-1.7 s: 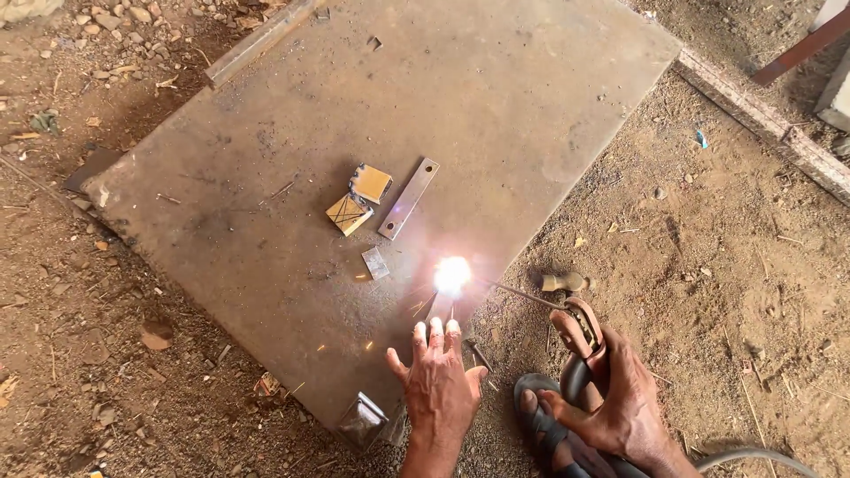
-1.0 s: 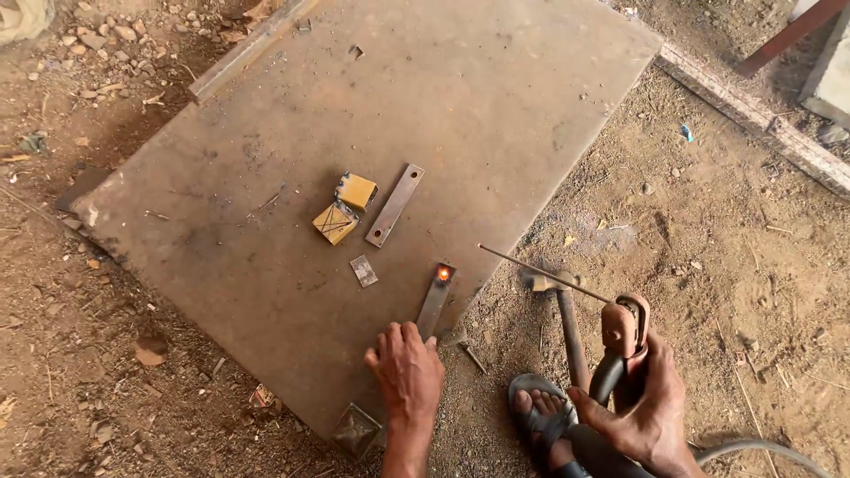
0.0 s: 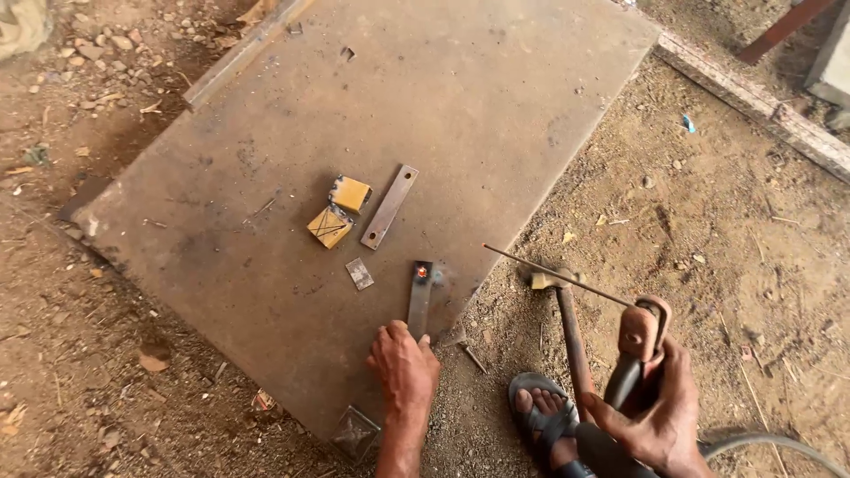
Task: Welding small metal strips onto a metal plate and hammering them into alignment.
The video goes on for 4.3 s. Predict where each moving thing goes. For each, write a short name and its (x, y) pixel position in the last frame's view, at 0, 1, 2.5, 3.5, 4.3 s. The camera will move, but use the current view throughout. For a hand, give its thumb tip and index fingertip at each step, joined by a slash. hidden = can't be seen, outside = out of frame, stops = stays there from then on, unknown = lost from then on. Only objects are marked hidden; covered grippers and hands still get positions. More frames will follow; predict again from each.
red welding electrode holder with rod: (640, 344) (666, 334) (579, 335) stops
left hand: (425, 339)/(400, 326) (427, 341)/(416, 326) (591, 411)/(572, 409) (481, 341)/(455, 333) (450, 347)/(422, 327)
right hand: (585, 400)/(645, 335) (611, 390)/(662, 328) (558, 394)/(596, 321) (551, 395)/(591, 318) (544, 393)/(584, 320)

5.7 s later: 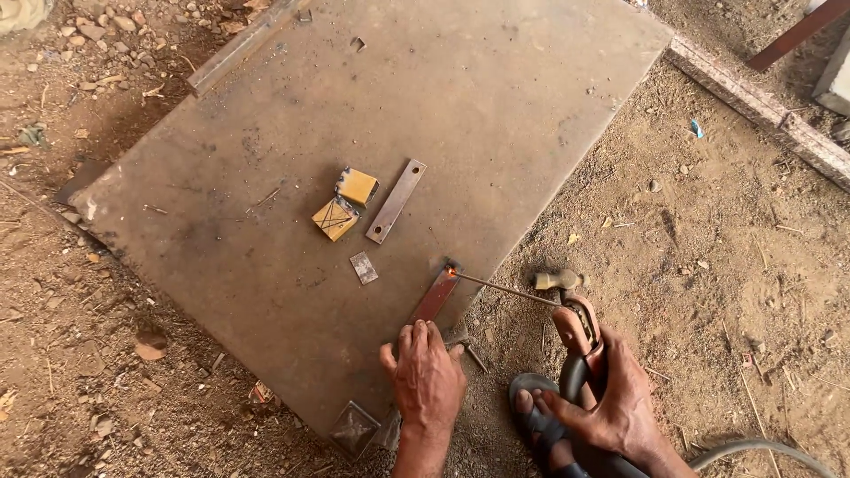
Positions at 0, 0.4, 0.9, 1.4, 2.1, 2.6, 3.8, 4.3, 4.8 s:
right hand: (545, 394)/(588, 320) (546, 396)/(584, 323) (556, 395)/(598, 323) (545, 394)/(587, 324) (557, 394)/(606, 328) (544, 393)/(593, 322) stops

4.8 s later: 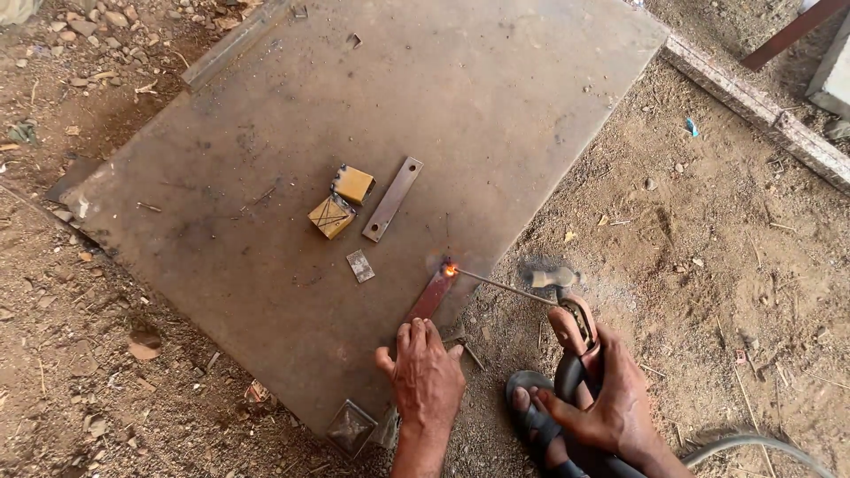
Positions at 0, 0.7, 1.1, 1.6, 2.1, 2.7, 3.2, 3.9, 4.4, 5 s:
red welding electrode holder with rod: (576, 336) (579, 332) (573, 333) (571, 330) (575, 331) (568, 329) (575, 328) (563, 328) (579, 327) (709, 369)
left hand: (459, 349)/(425, 320) (460, 349)/(428, 322) (461, 351)/(426, 319) (461, 349)/(427, 322) (461, 351)/(428, 324) (460, 349)/(425, 319) (459, 351)/(425, 320) (460, 350)/(426, 318) (459, 350)/(433, 338) (430, 323)/(407, 304)
right hand: (541, 392)/(586, 319) (546, 391)/(587, 322) (539, 391)/(587, 321) (537, 388)/(574, 315) (541, 388)/(587, 317) (532, 388)/(573, 314) (540, 385)/(588, 318) (533, 388)/(573, 313) (540, 383)/(585, 322) (718, 361)/(728, 359)

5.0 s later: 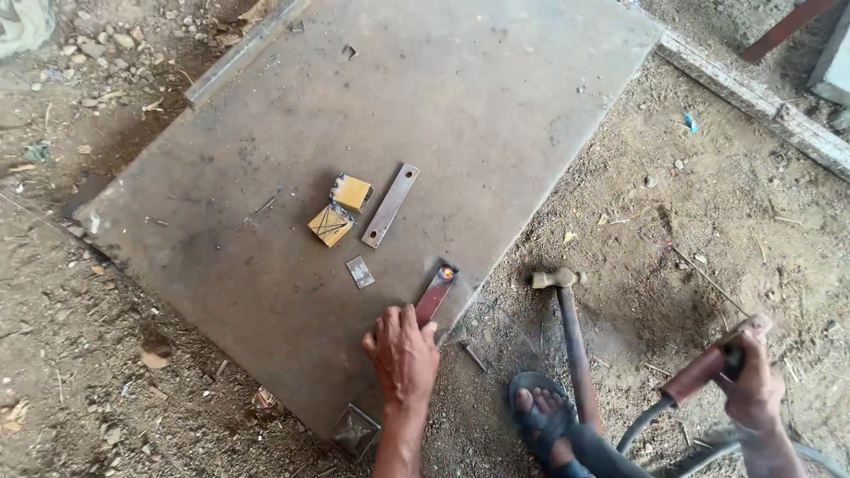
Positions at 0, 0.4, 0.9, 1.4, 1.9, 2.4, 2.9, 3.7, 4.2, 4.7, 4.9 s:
reddish metal strip with end holes: (432, 299) (437, 307) (447, 332) (423, 335) (433, 338) stops
ball-peen hammer: (574, 336) (574, 336) (574, 336) (574, 336) (574, 336) (562, 322) (575, 330) (565, 352) (596, 324) (531, 361) (527, 370)
small metal nail: (473, 356) (473, 356) (473, 356) (479, 336) (527, 406) (455, 341) (455, 321) (461, 360) (427, 388) stops
left hand: (429, 324)/(406, 307) (418, 328)/(408, 318) (426, 341)/(421, 324) (424, 353)/(411, 329) (526, 387)/(518, 383) (454, 345)/(449, 338) (452, 324)/(450, 318) (459, 362)/(449, 346) (434, 386)/(425, 379) (428, 396)/(423, 392) (435, 396)/(430, 391)
right hand: (720, 355)/(730, 352) (577, 366)/(596, 333) (520, 382)/(513, 364) (501, 357)/(500, 350) (552, 412)/(542, 399) (551, 358)/(569, 319) (583, 377)/(587, 356) (568, 395)/(554, 352) (589, 377)/(599, 336) (542, 395)/(520, 362) (545, 398)/(534, 365)

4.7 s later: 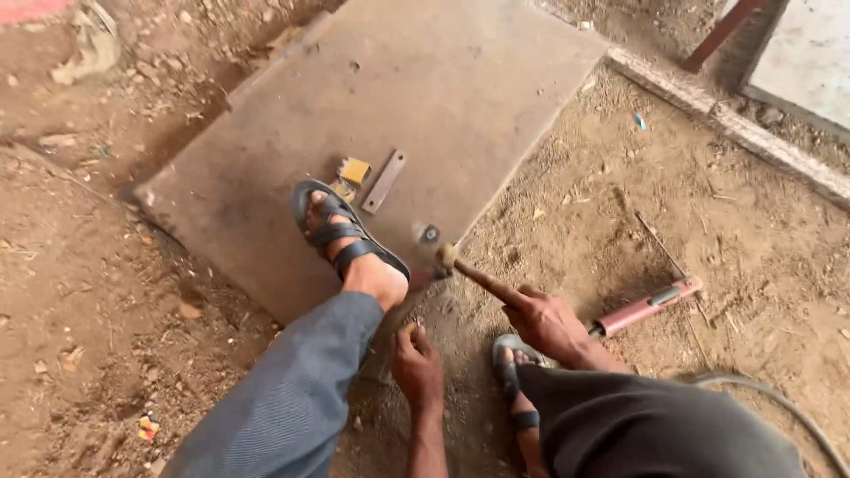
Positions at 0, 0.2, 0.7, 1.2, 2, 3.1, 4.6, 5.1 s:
reddish metal strip with end holes: (421, 279) (421, 279) (421, 279) (421, 279) (399, 287) (416, 279) (421, 254) (431, 273)
ball-peen hammer: (494, 287) (488, 288) (480, 294) (498, 341) (557, 294) (566, 297) (477, 253) (480, 260)
left hand: (415, 325)/(412, 326) (421, 327)/(418, 327) (423, 326)/(417, 325) (413, 323)/(410, 322) (431, 294)/(423, 276) (403, 283)/(406, 290) (421, 276)/(417, 278) (436, 294)/(432, 292)
right hand: (504, 314)/(484, 285) (503, 309)/(490, 277) (487, 323)/(486, 298) (496, 318)/(496, 306) (563, 308)/(563, 298) (565, 315)/(570, 299) (493, 281)/(477, 248) (495, 286)/(478, 253)

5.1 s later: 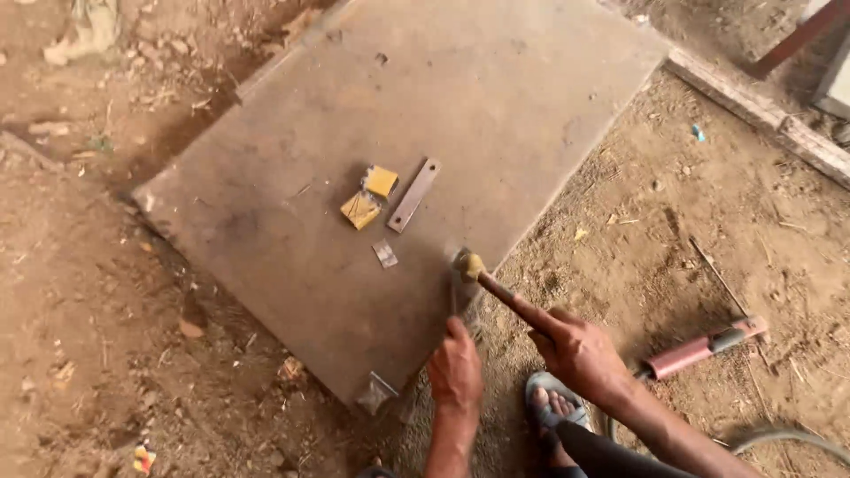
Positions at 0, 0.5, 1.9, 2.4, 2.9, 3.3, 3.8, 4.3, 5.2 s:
reddish metal strip with end holes: (454, 299) (447, 301) (464, 309) (458, 308) (474, 312) (488, 315) (458, 301) (431, 304) (425, 298)
ball-peen hammer: (521, 308) (573, 312) (578, 336) (578, 336) (578, 336) (574, 325) (568, 311) (571, 326) (512, 313)
small metal nail: hidden (475, 356) hidden hidden (535, 280) (515, 277) (457, 275) (455, 287) hidden
left hand: (460, 325)/(454, 321) (445, 325)/(447, 330) (470, 340)/(466, 336) (462, 340)/(464, 331) (476, 341)/(475, 334) (484, 343)/(483, 337) (444, 327)/(441, 327) (437, 325)/(425, 332) (410, 328)/(406, 313)
right hand: (533, 331)/(516, 293) (576, 328)/(575, 298) (498, 362)/(491, 346) (510, 359)/(502, 351) (547, 290)/(546, 283) (514, 295)/(517, 284) (548, 318)/(559, 290) (574, 357)/(583, 339) (531, 343)/(524, 309)

